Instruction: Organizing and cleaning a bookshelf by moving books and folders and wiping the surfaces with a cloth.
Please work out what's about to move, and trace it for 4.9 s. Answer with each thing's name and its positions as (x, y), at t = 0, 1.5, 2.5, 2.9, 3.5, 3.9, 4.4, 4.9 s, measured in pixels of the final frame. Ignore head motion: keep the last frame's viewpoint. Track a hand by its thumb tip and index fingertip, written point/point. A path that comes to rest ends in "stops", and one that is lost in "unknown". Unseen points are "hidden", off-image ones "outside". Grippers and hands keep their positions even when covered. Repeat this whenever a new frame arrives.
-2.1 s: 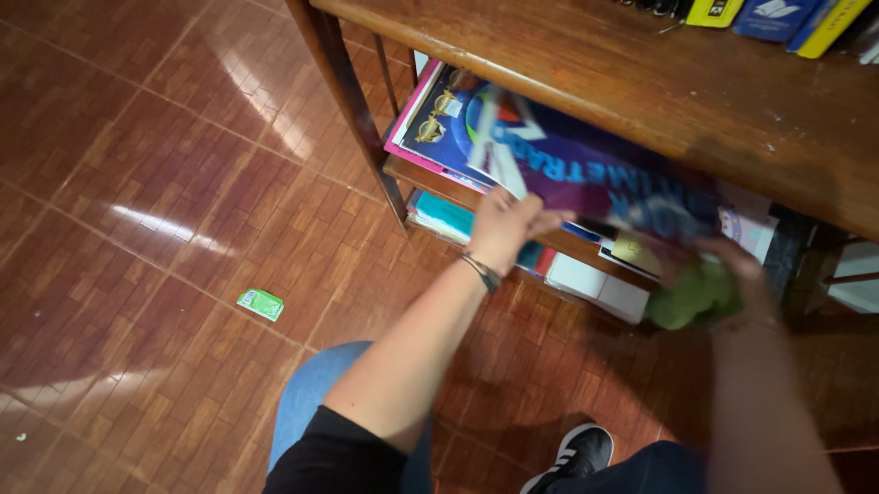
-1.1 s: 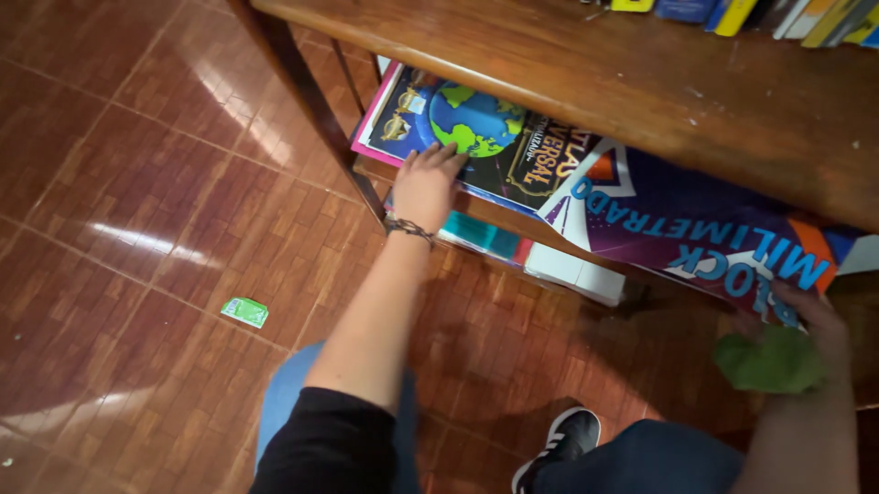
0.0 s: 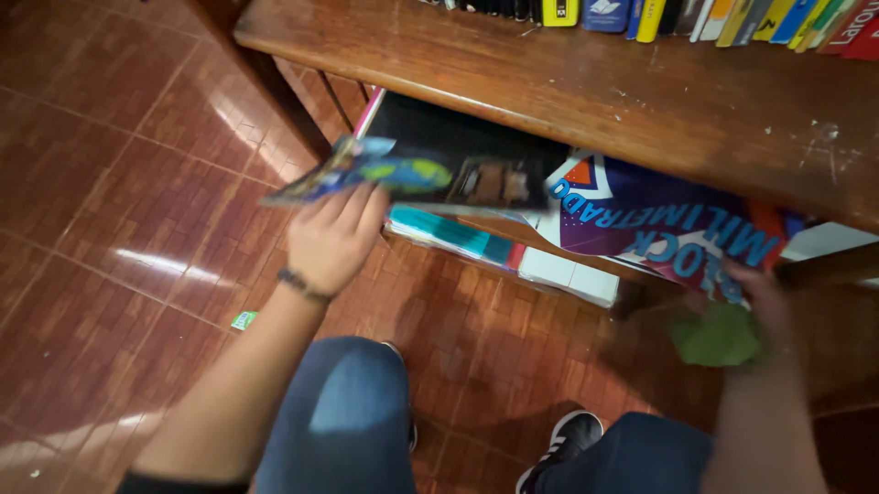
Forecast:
purple Block Milimetrado pad: (666, 222) (463, 136) (445, 158) (445, 158) (455, 153) (454, 148) stops
Atlas Universal book with globe cover: (419, 178) (250, 296) (327, 371) (337, 405) (332, 394) stops
green cleaning cloth: (717, 336) (545, 220) (470, 418) (463, 461) (529, 291) (525, 265) (514, 260) (512, 253)
stack of pink and dark folders: (460, 140) (460, 140) (460, 140) (460, 140) (427, 202) stops
left hand: (373, 209)/(380, 187) (200, 290)/(203, 283) (295, 408)/(292, 393) (397, 294)/(396, 285) (416, 188)/(422, 162) (415, 187)/(417, 160) (417, 180)/(416, 159) (422, 179)/(417, 161)
right hand: (732, 265)/(728, 244) (547, 172)/(550, 150) (479, 369)/(442, 346) (451, 439)/(430, 422) (533, 250)/(534, 216) (532, 225)/(533, 198) (526, 220)/(527, 203) (530, 214)/(529, 202)

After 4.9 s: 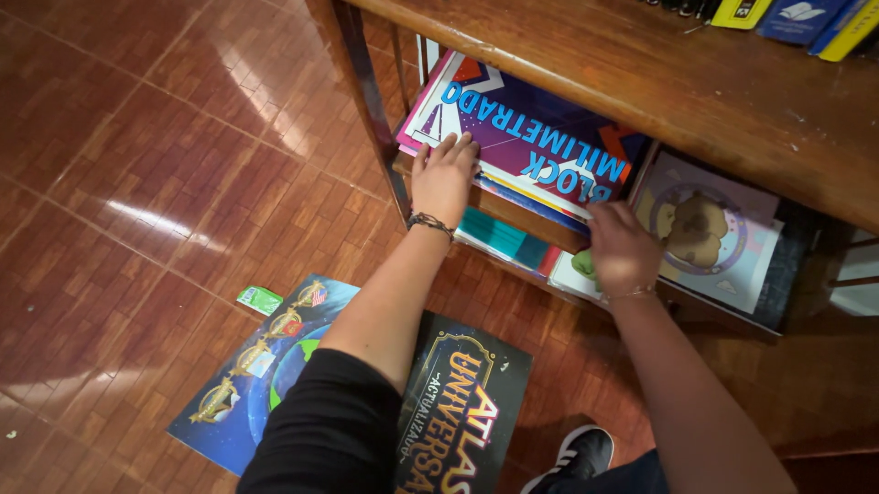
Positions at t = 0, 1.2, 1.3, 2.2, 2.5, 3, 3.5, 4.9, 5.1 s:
green cleaning cloth: (584, 262) (648, 252) (630, 216) (591, 156) (591, 156) (591, 156) (591, 156) (572, 201) (550, 225)
stack of pink and dark folders: (505, 191) (501, 187) (499, 189) (472, 181) (470, 180) (463, 179) (455, 180) (513, 185) (512, 188)
left hand: (476, 165)/(473, 144) (426, 157)/(434, 166) (418, 161)/(436, 164) (439, 168)/(439, 174) (435, 166)/(439, 170) (435, 165)/(440, 170) (425, 162)/(439, 166) (499, 189)/(503, 126) (500, 188)/(504, 125)
right hand: (589, 220)/(591, 208) (628, 202)/(674, 167) (609, 160)/(627, 137) (489, 194)/(491, 125) (491, 194)/(493, 131) (492, 169)/(490, 139) (473, 191)/(482, 146) (589, 232)/(582, 201) (561, 258)/(553, 229)

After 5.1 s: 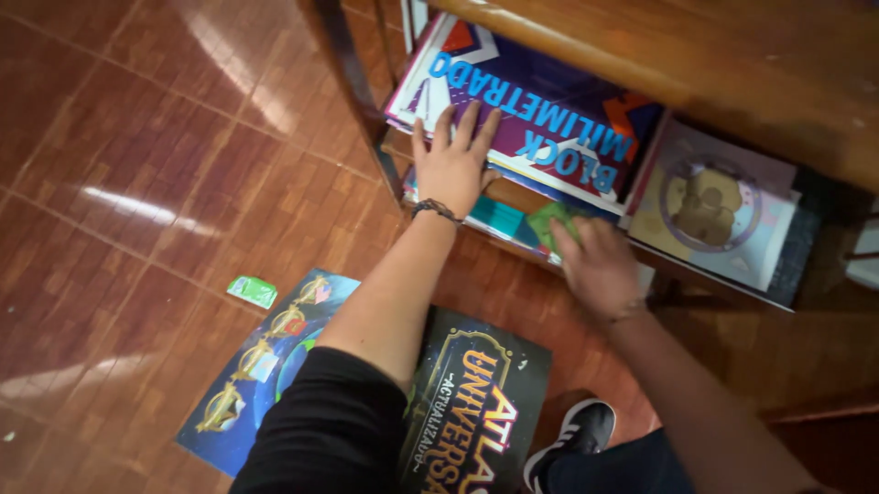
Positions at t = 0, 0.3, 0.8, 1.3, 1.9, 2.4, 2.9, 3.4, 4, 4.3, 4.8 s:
green cleaning cloth: (552, 224) (507, 196) (622, 323) (745, 372) (749, 365) (754, 346) (662, 274) (504, 198) (413, 188) (524, 235) (384, 178)
left hand: (495, 177)/(496, 108) (493, 172)/(494, 107) (520, 177)/(523, 105) (577, 290)/(619, 251) (585, 291)/(625, 241) (592, 280)/(619, 254) (431, 192)/(426, 199) (398, 153)/(416, 162) (373, 150)/(400, 161) (363, 154)/(397, 160) (346, 154)/(392, 162)
right hand: (563, 249)/(554, 220) (512, 225)/(502, 188) (616, 310)/(610, 283) (713, 356)/(738, 311) (702, 339)/(739, 288) (712, 332)/(745, 293) (637, 277)/(674, 260) (509, 219)/(514, 201) (443, 211)/(439, 184) (550, 241)/(551, 224) (426, 185)/(427, 174)

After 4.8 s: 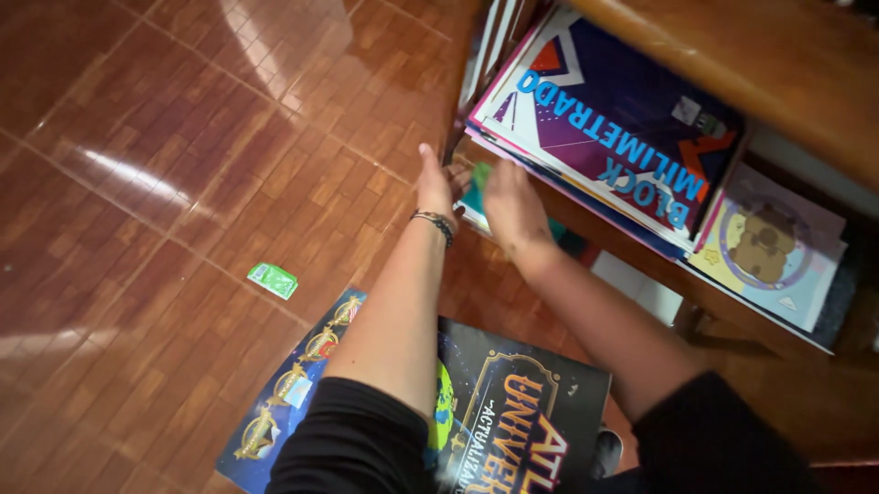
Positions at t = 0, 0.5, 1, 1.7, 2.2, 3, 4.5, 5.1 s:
Atlas Universal book with globe cover: (433, 409) (433, 409) (433, 409) (433, 409) (433, 409) (433, 409) (433, 409) (421, 389)
green cleaning cloth: (482, 176) (500, 194) (545, 227) (586, 244) (651, 294) (673, 288) (641, 301) (572, 434)
left hand: (427, 145)/(464, 161) (462, 157)/(469, 172) (483, 164)/(469, 176) (544, 187)/(500, 178) (536, 186)/(486, 194) (540, 194)/(497, 188) (542, 192)/(495, 187) (535, 216)/(512, 204)
right hand: (502, 189)/(503, 178) (519, 194)/(502, 174) (572, 220)/(566, 205) (617, 233)/(609, 215) (681, 297)/(679, 278) (692, 295)/(684, 285) (654, 293)/(636, 281) (550, 403)/(536, 389)

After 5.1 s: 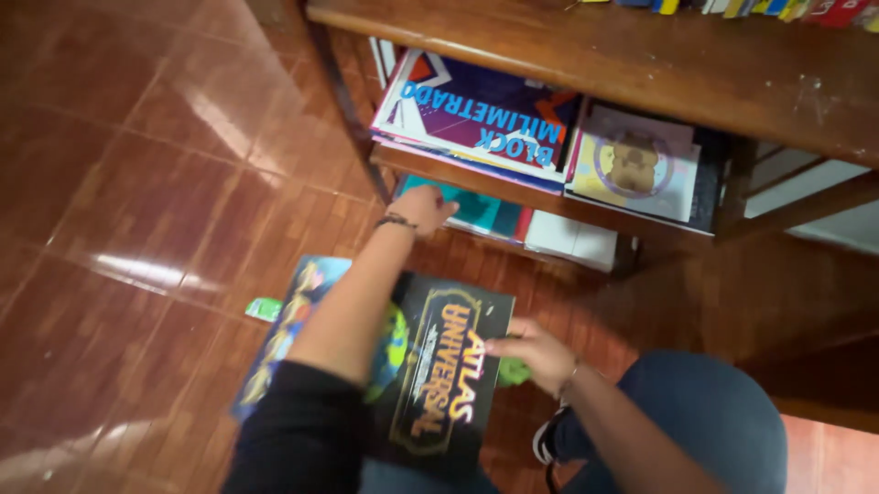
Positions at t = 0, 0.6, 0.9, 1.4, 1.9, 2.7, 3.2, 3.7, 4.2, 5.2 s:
Atlas Universal book with globe cover: (378, 360) (418, 372) (398, 354) (407, 380) (413, 375) (614, 260) (635, 197) (627, 203) (633, 192) outside
green cleaning cloth: (514, 369) (565, 369) (512, 369) (378, 348) (518, 368) (621, 247) (772, 68) (559, 92) (818, 187) (791, 17)
left hand: (453, 203)/(437, 200) (327, 342)/(309, 352) (301, 381)/(297, 385) (310, 425)/(309, 405) (329, 437)/(328, 410) (517, 233)/(532, 197) (544, 178)/(562, 145) (546, 185)/(539, 133) (541, 180)/(540, 137) (500, 175)/(572, 152)
right hand: (489, 348)/(478, 341) (585, 315)/(530, 319) (508, 356)/(508, 332) (389, 378)/(350, 365) (503, 316)/(481, 324) (731, 230)/(733, 184) (768, 118)/(801, 30) (568, 172)/(516, 126) (813, 165)/(824, 128) outside

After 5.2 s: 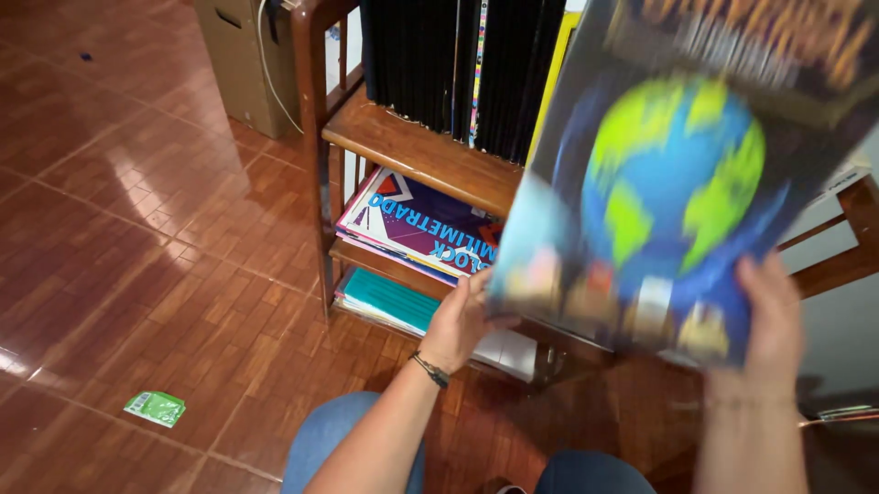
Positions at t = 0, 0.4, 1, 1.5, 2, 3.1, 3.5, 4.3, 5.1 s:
Atlas Universal book with globe cover: (673, 158) (616, 30) (590, 41) stops
green cleaning cloth: (632, 208) (619, 156) (568, 271) (565, 321) (577, 361) (593, 356) (598, 349) (601, 340) (570, 376)
left hand: (458, 272)/(509, 264) (467, 286)/(494, 278) (532, 315)/(531, 276) (569, 302)/(564, 295) (578, 345)/(553, 343) (535, 300)/(544, 314) (542, 274)/(533, 240) (611, 300)/(602, 333) (536, 189)/(505, 198)
right hand: (739, 262)/(730, 229) (716, 74)/(666, 57) (601, 282)/(590, 232) (597, 330)/(591, 318) (590, 355)/(581, 341) (663, 321)/(659, 295) (677, 352)/(665, 313) (598, 327)/(624, 316) (580, 376)/(567, 348)

